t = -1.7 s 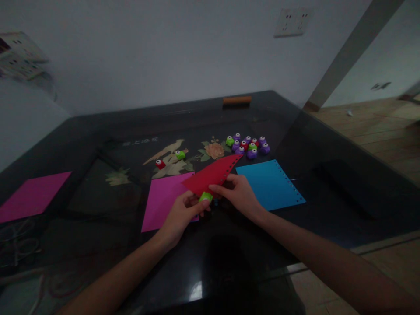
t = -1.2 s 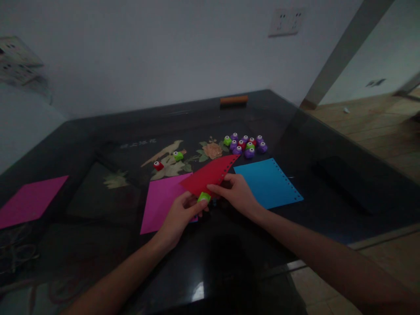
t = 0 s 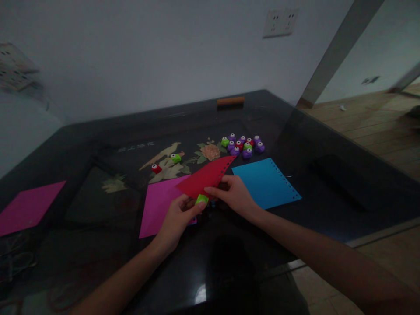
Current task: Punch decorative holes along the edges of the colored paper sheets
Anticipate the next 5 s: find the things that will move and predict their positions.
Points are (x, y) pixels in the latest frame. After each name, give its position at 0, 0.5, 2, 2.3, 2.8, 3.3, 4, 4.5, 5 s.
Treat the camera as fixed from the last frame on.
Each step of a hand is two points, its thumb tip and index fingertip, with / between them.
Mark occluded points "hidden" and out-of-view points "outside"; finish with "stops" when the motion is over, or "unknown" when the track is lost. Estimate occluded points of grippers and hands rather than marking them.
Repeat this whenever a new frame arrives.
red paper sheet: (205, 177) (205, 177) (206, 172) (210, 173) (213, 168) (215, 168) (217, 167) (229, 156) (291, 130)
green craft punch: (202, 201) (202, 201) (206, 198) (205, 199) (207, 200) (206, 201) (203, 199) (197, 192) (213, 173)
left hand: (208, 201)/(206, 192) (208, 201)/(206, 192) (211, 202)/(208, 194) (210, 203)/(206, 196) (209, 206)/(208, 190) (202, 207)/(210, 190) (201, 205)/(209, 190) (194, 190)/(200, 181) unknown
right hand: (204, 190)/(205, 189) (204, 189)/(205, 189) (207, 184)/(208, 186) (208, 182)/(208, 181) (212, 177)/(213, 175) (213, 175)/(214, 174) (214, 173)/(214, 172) (229, 161)/(228, 156) (301, 147)/(295, 139)

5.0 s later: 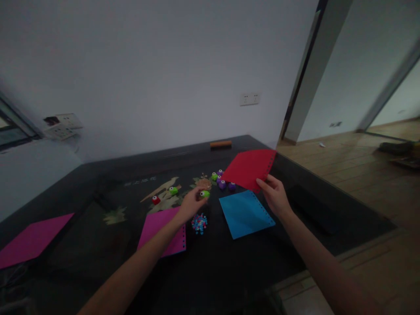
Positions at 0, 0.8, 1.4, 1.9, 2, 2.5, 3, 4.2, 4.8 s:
red paper sheet: (249, 169) (253, 171) (241, 183) (233, 193) (237, 195) (244, 202) (246, 209) stops
green craft punch: (202, 202) (218, 186) hidden hidden hidden (218, 187) stops
right hand: (256, 180)/(254, 174) (263, 178)/(260, 172) (256, 187)/(250, 182) (249, 188)/(249, 189) (250, 188)/(251, 188) (254, 190)/(256, 189) (254, 198)/(256, 195) (257, 198)/(258, 198) (257, 199)/(258, 199)

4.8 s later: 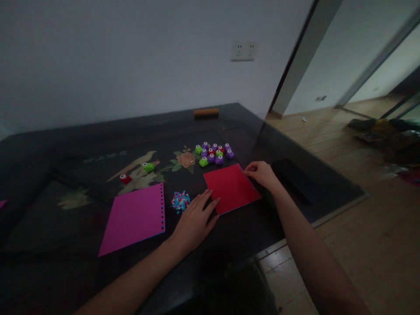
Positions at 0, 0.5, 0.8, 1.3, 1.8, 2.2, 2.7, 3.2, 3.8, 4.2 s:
pink paper sheet with punched edge: (135, 215) (135, 215) (135, 215) (135, 215) (135, 215) (135, 215) (136, 214) (135, 213) (126, 196) (130, 187)
left hand: (215, 215)/(220, 200) (216, 216)/(220, 200) (211, 211)/(217, 196) (110, 194)/(121, 189) (118, 196)/(126, 190) (133, 207)/(129, 190) (134, 208)/(129, 193) (133, 207)/(125, 194) (110, 190)/(115, 185) (129, 202)/(133, 202)
right hand: (245, 173)/(246, 173) (246, 173)/(246, 173) (246, 170)/(248, 172) (228, 162)/(231, 165) (160, 191)/(159, 185) (155, 203)/(155, 185) (157, 200)/(153, 185) (154, 190)/(160, 189) (150, 173)/(154, 175) (150, 164)/(156, 165)

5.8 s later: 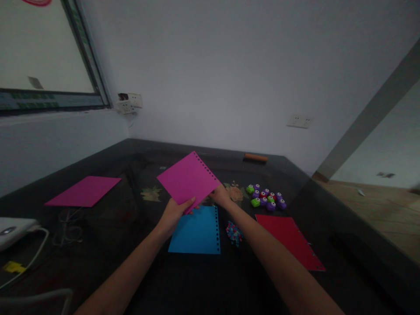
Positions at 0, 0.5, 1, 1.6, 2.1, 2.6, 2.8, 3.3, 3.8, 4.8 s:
pink paper sheet with punched edge: (190, 181) (199, 189) (208, 196) (207, 203) (207, 203) (208, 204) (207, 203) (205, 201) (206, 203) (208, 209)
green craft punch: hidden (228, 207) (247, 218) (250, 216) stops
left hand: (197, 198)/(195, 195) (206, 206)/(204, 203) (216, 218)/(213, 222) (218, 225)/(214, 229) (219, 223)/(214, 230) (219, 224)/(215, 233) (219, 224)/(216, 233) (218, 222)/(216, 231) (219, 223)/(216, 233) (219, 230)/(214, 240)
right hand: (207, 194)/(205, 185) (223, 210)/(223, 202) (248, 219)/(241, 212) (246, 224)/(243, 218) stops

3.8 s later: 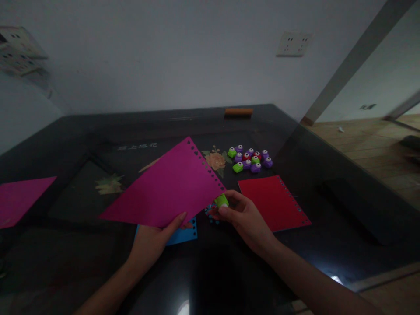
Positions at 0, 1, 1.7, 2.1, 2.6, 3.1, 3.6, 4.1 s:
pink paper sheet with punched edge: (169, 187) (177, 192) stops
left hand: (186, 212)/(186, 222) (189, 218)/(187, 227) (190, 218)/(186, 226) (189, 218)/(187, 228) (188, 218)/(187, 231) (182, 225)/(187, 221) stops

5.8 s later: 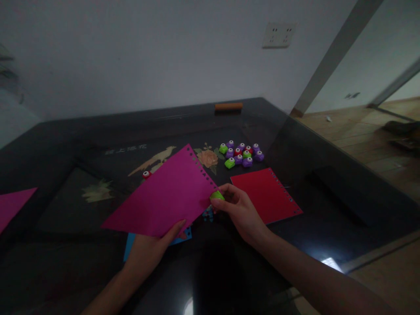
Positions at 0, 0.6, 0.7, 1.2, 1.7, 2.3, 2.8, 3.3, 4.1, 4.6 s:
pink paper sheet with punched edge: (167, 195) (165, 195) (165, 195) (161, 190) (153, 187) (151, 185) (151, 184) (151, 184) (169, 183) (168, 184)
green craft punch: (217, 197) (217, 196) (217, 196) (212, 197) (217, 194) (216, 199) (214, 210) (215, 216) (221, 195) (226, 186)
left hand: (178, 225)/(182, 225) (182, 221)/(181, 231) (182, 219)/(182, 230) (180, 216)/(176, 226) (176, 212)/(173, 224) (173, 211)/(172, 224) (174, 210)/(171, 223) (173, 211)/(172, 223) (173, 210)/(167, 225) (171, 210)/(165, 218)
right hand: (210, 201)/(215, 196) (211, 200)/(216, 196) (210, 201)/(214, 195) (209, 201)/(206, 191) (222, 182)/(209, 192) (217, 190)/(210, 200) (210, 211)/(208, 211) (214, 235)/(205, 214) (215, 207)/(212, 190) (221, 196)/(224, 176)

